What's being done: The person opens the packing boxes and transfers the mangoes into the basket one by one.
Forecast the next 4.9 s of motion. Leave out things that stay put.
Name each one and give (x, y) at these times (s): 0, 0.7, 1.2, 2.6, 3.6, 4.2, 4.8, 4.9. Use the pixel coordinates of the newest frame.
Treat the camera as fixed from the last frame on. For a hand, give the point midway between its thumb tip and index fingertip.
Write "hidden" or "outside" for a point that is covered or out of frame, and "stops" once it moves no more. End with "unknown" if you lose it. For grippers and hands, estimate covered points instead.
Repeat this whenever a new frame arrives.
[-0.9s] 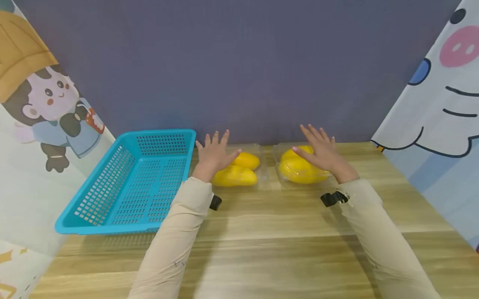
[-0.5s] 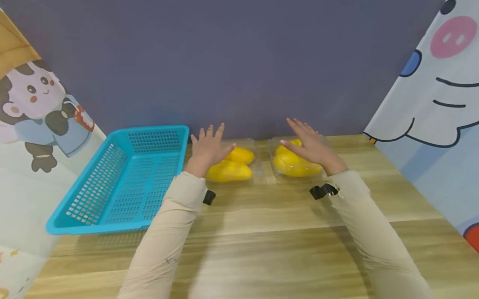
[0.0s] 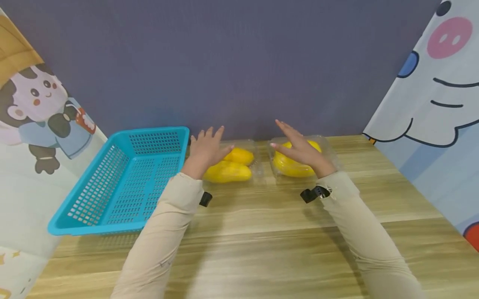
left hand: (229, 136) (224, 142) (225, 151) (219, 163) stops
right hand: (276, 132) (260, 144) (255, 154) (260, 165) (257, 168) stops

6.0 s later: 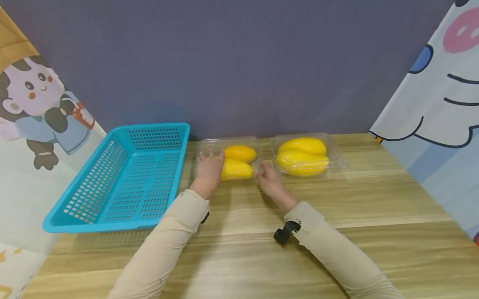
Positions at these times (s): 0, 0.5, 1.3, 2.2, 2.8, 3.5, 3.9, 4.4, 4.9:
left hand: (219, 159) (220, 159) (222, 156) (225, 158) (251, 165) (254, 158) (255, 158) (253, 158) (253, 162)

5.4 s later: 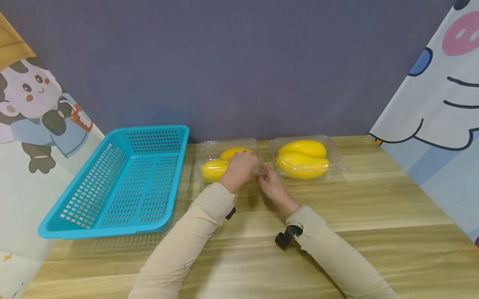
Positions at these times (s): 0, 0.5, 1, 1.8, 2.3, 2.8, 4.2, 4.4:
clear plastic clamshell box: (228, 162) (227, 162) (227, 162) (226, 159) (227, 159) (228, 158) (228, 146) (229, 145)
left hand: (253, 167) (253, 168) (252, 169) (252, 164) (248, 158) (245, 145) (240, 106) (239, 104)

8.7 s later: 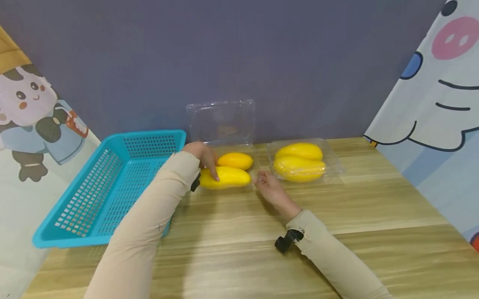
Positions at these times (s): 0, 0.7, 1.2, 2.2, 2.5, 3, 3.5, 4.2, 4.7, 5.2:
long yellow mango: (225, 178) (224, 178) (223, 176) (223, 171) (222, 167) (218, 162) (208, 150) (189, 142) (174, 141) (161, 142)
left hand: (220, 172) (220, 174) (220, 173) (220, 167) (219, 162) (214, 161) (201, 152) (182, 146) (166, 145) (154, 146)

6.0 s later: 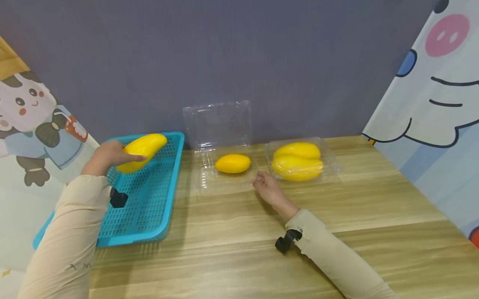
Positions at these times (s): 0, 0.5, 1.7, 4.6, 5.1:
long yellow mango: (141, 152) (132, 157) (127, 168) hidden (131, 173)
left hand: (134, 159) (125, 163) (117, 164) unknown

